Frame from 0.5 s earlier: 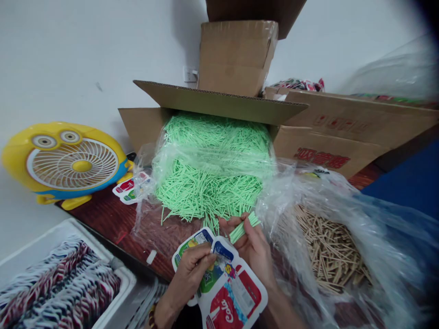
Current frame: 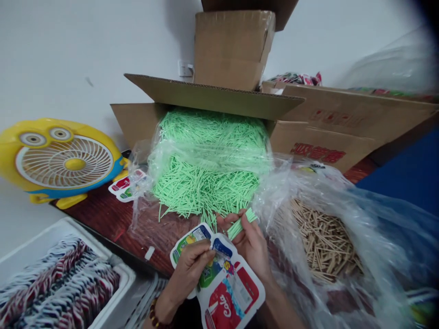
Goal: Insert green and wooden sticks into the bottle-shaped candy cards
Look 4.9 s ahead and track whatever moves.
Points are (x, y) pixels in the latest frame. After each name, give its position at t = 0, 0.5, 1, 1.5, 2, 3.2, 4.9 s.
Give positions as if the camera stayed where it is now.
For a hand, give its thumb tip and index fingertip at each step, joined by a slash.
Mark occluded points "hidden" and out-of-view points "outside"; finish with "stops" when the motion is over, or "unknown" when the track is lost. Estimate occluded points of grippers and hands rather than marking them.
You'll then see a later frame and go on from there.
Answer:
bottle-shaped candy card: (226, 285) (227, 286) (225, 263) (225, 249) (238, 252) (273, 296) (278, 319)
bunch of green sticks: (241, 224) (241, 227) (216, 237) (219, 235) (227, 238) (263, 275) (263, 287)
left hand: (215, 250)/(213, 267) (216, 248)/(214, 264) (214, 236)/(216, 234) (215, 232)/(217, 230) (236, 245)/(235, 241) (286, 287)/(276, 283) (287, 306)/(276, 307)
right hand: (243, 216)/(239, 214) (240, 220)/(237, 219) (226, 231)/(219, 215) (237, 229)/(229, 222) (246, 234)/(241, 227) (286, 275)/(287, 282) (325, 259)/(316, 256)

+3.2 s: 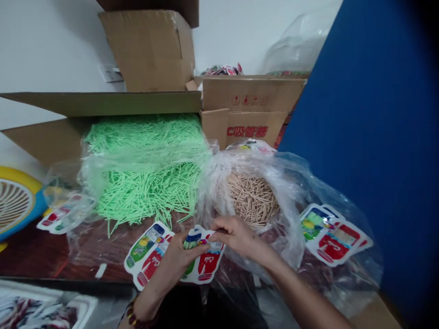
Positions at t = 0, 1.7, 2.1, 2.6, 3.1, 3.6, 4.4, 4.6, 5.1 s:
bottle-shaped candy card: (201, 255) (206, 269) (203, 269) stops
bunch of green sticks: (193, 243) (195, 252) (191, 252) stops
bunch of wooden sticks: hidden hidden hidden hidden hidden hidden (254, 201) (256, 205) (255, 214)
left hand: (210, 244)/(206, 245) (211, 257)/(207, 262) (209, 257)/(205, 262) stops
right hand: (211, 236)/(213, 240) (256, 213)/(253, 214) (261, 209)/(260, 214) (254, 211)/(251, 211) (250, 214)/(248, 217) (256, 212)/(250, 211) (252, 204)/(252, 208) (255, 206)/(251, 207) (252, 214)/(250, 212)

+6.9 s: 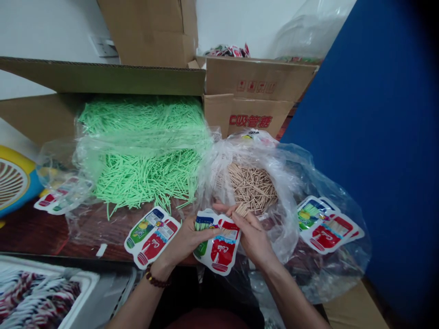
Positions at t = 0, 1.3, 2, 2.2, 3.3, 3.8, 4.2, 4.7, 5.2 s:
bottle-shaped candy card: (217, 241) (221, 224) (224, 229) (222, 228) (330, 224) (329, 227) (314, 220) stops
bunch of green sticks: (204, 223) (207, 214) (212, 215) (210, 214) hidden hidden hidden hidden hidden
bunch of wooden sticks: (239, 212) (233, 218) (235, 221) (234, 221) hidden (344, 230) hidden hidden hidden
left hand: (220, 232)/(219, 226) (225, 220)/(222, 217) (233, 225)/(229, 221) (229, 223)/(225, 220) (238, 227)/(240, 220) (226, 223)/(228, 219) (140, 224)/(137, 219) (146, 227)/(141, 216) (145, 226)/(141, 219)
right hand: (234, 212)/(231, 213) (230, 229)/(227, 215) (235, 234)/(232, 221) (233, 234)/(230, 221) (329, 233)/(331, 227) (332, 233)/(333, 230) unknown

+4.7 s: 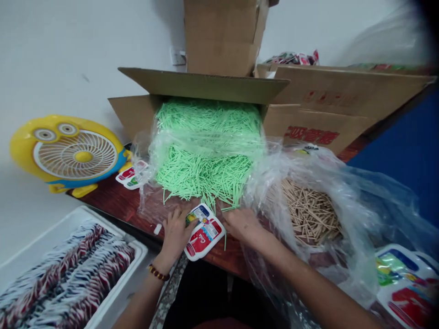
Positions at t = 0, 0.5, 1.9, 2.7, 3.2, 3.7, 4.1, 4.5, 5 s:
bottle-shaped candy card: (202, 231) (200, 230) (197, 227) stops
bunch of green sticks: hidden hidden hidden (232, 213) (232, 211) (229, 204) (226, 198) (223, 199) (228, 196)
left hand: (195, 218)/(191, 207) (194, 217)/(191, 210) (190, 211)/(190, 212) (188, 211)/(190, 211) (187, 211)/(189, 210) (189, 211)/(190, 210) (190, 211)/(192, 209) stops
right hand: (227, 220)/(227, 221) (232, 238)/(230, 236) (235, 195)/(238, 195) (232, 203)/(233, 201) (231, 198)/(229, 199) (224, 190)/(225, 193) (222, 196)/(222, 196) (220, 198)/(217, 200) (222, 188)/(222, 191)

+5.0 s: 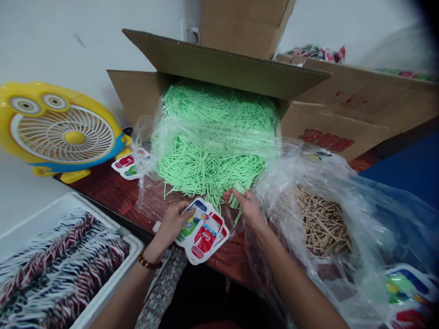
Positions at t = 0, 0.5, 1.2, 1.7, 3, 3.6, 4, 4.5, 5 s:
bottle-shaped candy card: (200, 229) (198, 231) (204, 237) (205, 238) (207, 248) (219, 253) (222, 241) (219, 231) (225, 222)
bunch of green sticks: (237, 198) (235, 202) (239, 204) (243, 203) (242, 199) (239, 205) (226, 202) (213, 211) (218, 208)
left hand: (198, 210)/(196, 213) (198, 211)/(196, 214) (204, 214)/(201, 216) (204, 216)/(202, 218) (207, 220)/(198, 233) (214, 220)/(209, 233) (214, 214)/(214, 220) (212, 206)/(214, 210) (216, 210)/(217, 207)
right hand: (232, 190)/(231, 192) (233, 199)/(230, 202) (235, 198)/(233, 201) (242, 192)/(239, 194) (241, 185)/(238, 190) (243, 194)/(235, 205) (230, 195)/(223, 190) (222, 210)/(214, 191) (229, 200)/(223, 199)

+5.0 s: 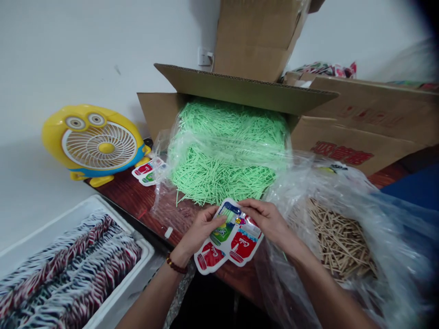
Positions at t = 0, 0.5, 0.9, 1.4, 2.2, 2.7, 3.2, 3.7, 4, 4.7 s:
bottle-shaped candy card: (235, 231) (238, 234) (243, 239) (239, 241) (252, 256) (261, 270) (272, 284) (293, 305) (294, 313) (304, 313)
bunch of green sticks: (228, 218) (230, 220) (235, 224) (232, 227) (243, 239) (250, 246) (263, 260) (282, 274) (283, 282) (299, 290)
left hand: (227, 219)/(228, 216) (232, 226)/(231, 225) (238, 234)/(238, 226) (236, 239)/(235, 229) (242, 241)/(242, 242) (266, 260)/(257, 243) (287, 278)/(282, 272) (303, 292)/(295, 296) (307, 302)/(295, 305) (316, 306)/(320, 314)
right hand: (240, 210)/(233, 209) (241, 214)/(239, 214) (251, 216)/(248, 219) (284, 242)/(283, 245) (260, 237)/(259, 242) (268, 247)/(267, 248) (285, 263)/(287, 269) (306, 278)/(311, 293) (346, 249)/(340, 255) (315, 260)/(303, 256)

